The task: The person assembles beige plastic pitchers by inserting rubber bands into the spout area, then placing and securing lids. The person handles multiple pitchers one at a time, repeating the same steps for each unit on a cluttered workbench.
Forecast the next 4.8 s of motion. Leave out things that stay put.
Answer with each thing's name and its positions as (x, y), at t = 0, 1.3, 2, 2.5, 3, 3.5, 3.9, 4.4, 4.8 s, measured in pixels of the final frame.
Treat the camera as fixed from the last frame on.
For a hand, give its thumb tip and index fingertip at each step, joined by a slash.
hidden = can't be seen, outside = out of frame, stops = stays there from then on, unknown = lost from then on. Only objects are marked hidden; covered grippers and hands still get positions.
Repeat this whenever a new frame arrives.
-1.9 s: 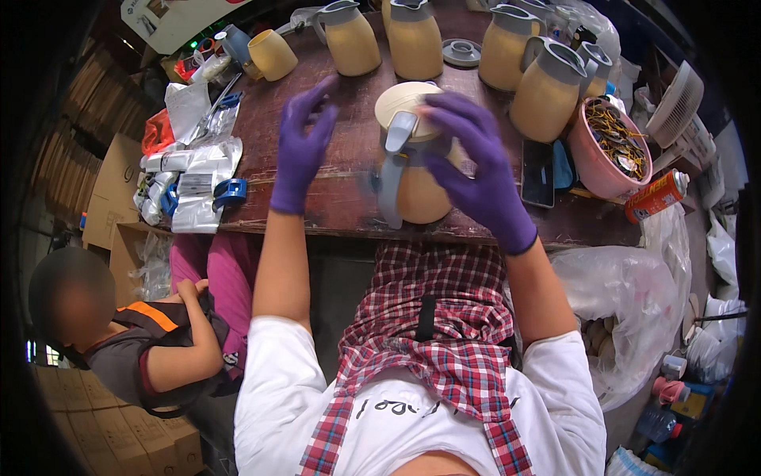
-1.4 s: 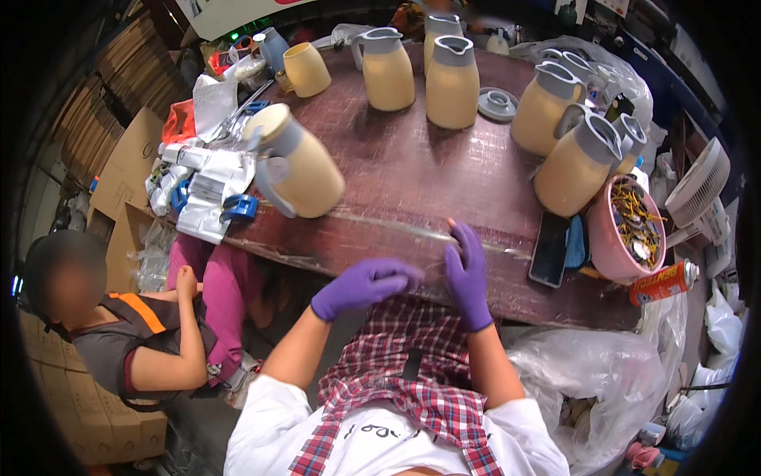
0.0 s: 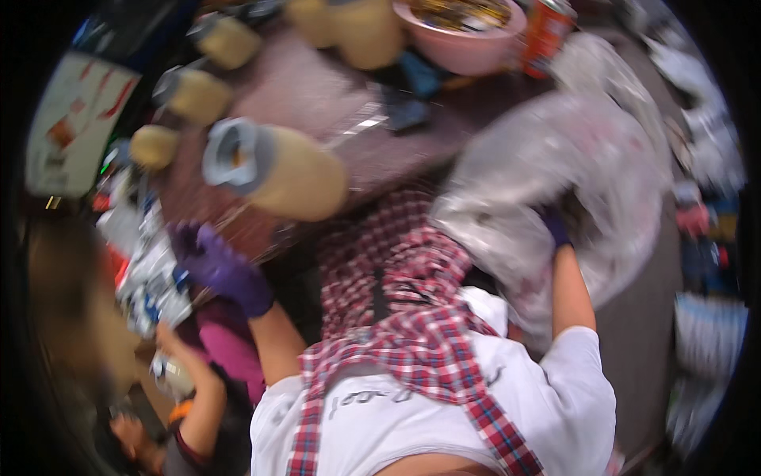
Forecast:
beige pitcher with grey handle: (283, 171) (360, 284) (366, 290) (375, 291) (354, 317) (332, 279) (336, 279) (315, 245) (336, 317)
cream lid with grey lever: hidden (410, 200) (376, 248) (366, 277) (376, 256) (384, 239) (359, 222) (359, 268) (360, 317)
left hand: (216, 225)/(191, 217) (308, 253)/(303, 243) (327, 257)/(334, 253) (327, 248)/(340, 244) (321, 260)/(335, 252) (318, 271)/(303, 257) (302, 273)/(292, 261) (346, 268)/(329, 257) (297, 263)/(313, 249)
right hand: (533, 209)/(536, 203) (392, 174)/(372, 153) (401, 245)/(359, 208) (408, 270)/(348, 243) (405, 340)/(361, 332) (390, 203)/(362, 176) (368, 224)/(354, 181) (374, 174)/(361, 156) (382, 284)/(338, 268)

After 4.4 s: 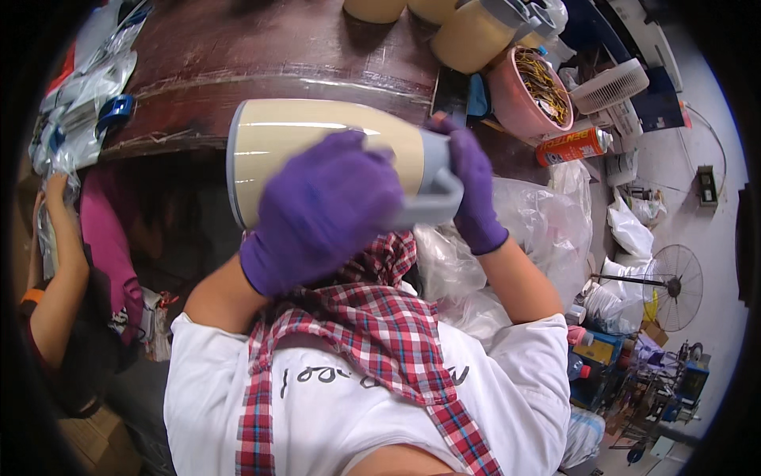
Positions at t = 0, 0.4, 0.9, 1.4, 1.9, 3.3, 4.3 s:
beige pitcher with grey handle: (339, 155) (349, 246) (368, 181) (326, 52) (337, 54) (337, 54) (332, 65)
cream lid with grey lever: (452, 213) (464, 262) (452, 145) outside outside outside outside
round tag on yellow band: hidden hidden hidden hidden (548, 67) (390, 103) outside
left hand: (378, 200)/(382, 178) (329, 158)/(338, 157) (380, 226)/(369, 182) (327, 113)/(310, 91) (284, 144)/(279, 122) (284, 133)/(303, 123) outside
right hand: (455, 143)/(440, 119) (504, 243)/(446, 200) (455, 131)/(440, 111) (560, 126)/(555, 108) (549, 75)/(549, 71) (403, 110)/(391, 112) (339, 14)/outside

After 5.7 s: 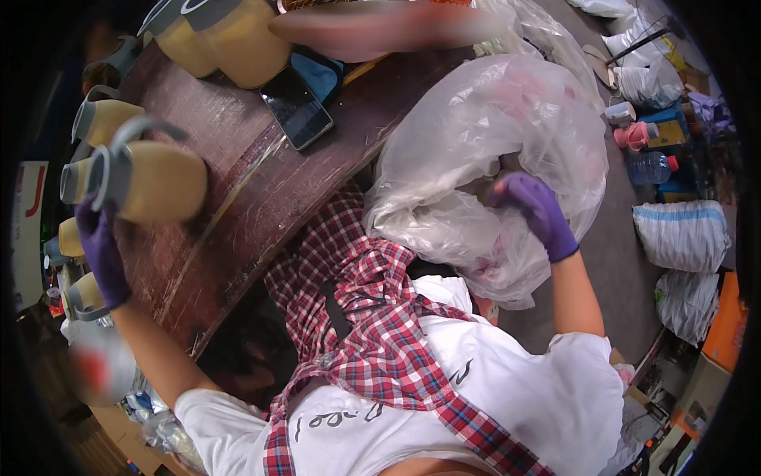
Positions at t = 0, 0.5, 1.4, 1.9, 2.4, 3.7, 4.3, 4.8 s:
beige pitcher with grey handle: (149, 181) (161, 240) (300, 318) (276, 332) (272, 325) (306, 365) (293, 353) (280, 321)
cream lid with grey lever: hidden hidden (235, 219) (217, 166) (223, 158) (364, 331) (337, 335) (361, 235)
left hand: (104, 202)/(98, 192) (216, 248)/(155, 268) (276, 331)/(268, 315) (229, 350)/(235, 326) (231, 343)/(243, 324) (279, 353)/(269, 336) (261, 334)/(255, 322) (309, 353)/(273, 348)
right hand: (509, 187)/(496, 191) (473, 173)/(493, 149) (347, 311)/(310, 256) (225, 174)/(202, 129) (209, 137)/(201, 140) (346, 310)/(321, 311) (321, 325)/(271, 302) (322, 216)/(296, 197)

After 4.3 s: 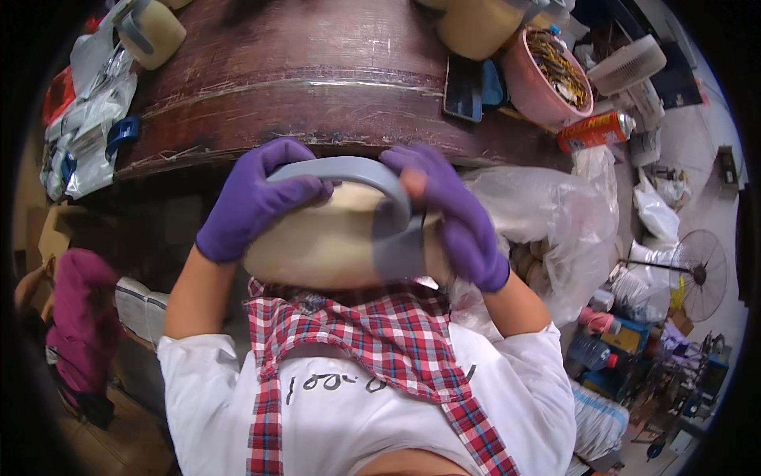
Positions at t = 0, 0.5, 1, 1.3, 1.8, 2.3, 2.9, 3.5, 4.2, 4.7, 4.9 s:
beige pitcher with grey handle: (339, 236) (349, 198) (359, 172) (381, 187) (376, 173) (375, 236) (359, 218) (377, 261) (375, 216) (369, 235) (381, 199)
cream lid with grey lever: (439, 248) (457, 205) (488, 191) (505, 201) (492, 210) (477, 219) (476, 227) (475, 234) (478, 191) (452, 203) (471, 156)
left hand: (327, 189)/(321, 177) (362, 248)/(343, 209) (388, 229)/(362, 180) (380, 154)/(360, 135) (425, 228)/(398, 191) (329, 156)/(337, 165) (363, 188)/(358, 163) (339, 164)/(371, 173) (414, 252)/(425, 222) (314, 213)/(340, 189) (399, 267)/(405, 210)
right hand: (452, 225)/(407, 169) (454, 164)/(436, 135) (490, 143)/(463, 112) (483, 187)/(480, 120) (489, 150)/(479, 116) (496, 189)/(457, 159) (459, 166)/(442, 126) (483, 266)/(468, 162) (482, 181)/(460, 166) (461, 196)/(423, 168) (481, 127)/(442, 124)

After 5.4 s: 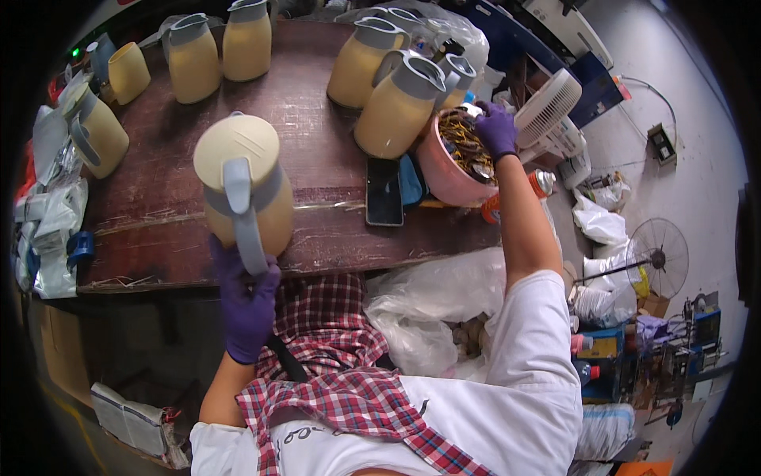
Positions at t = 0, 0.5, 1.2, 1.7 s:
round tag on yellow band: (474, 112) (489, 115) (307, 249) (299, 217)
left hand: (269, 269)/(250, 247) (277, 296)/(257, 260) (247, 282)/(264, 280) (252, 246)/(255, 236)
right hand: (476, 113)/(476, 107) (501, 122)/(492, 118) (324, 243)/(313, 239) (314, 219)/(306, 213)

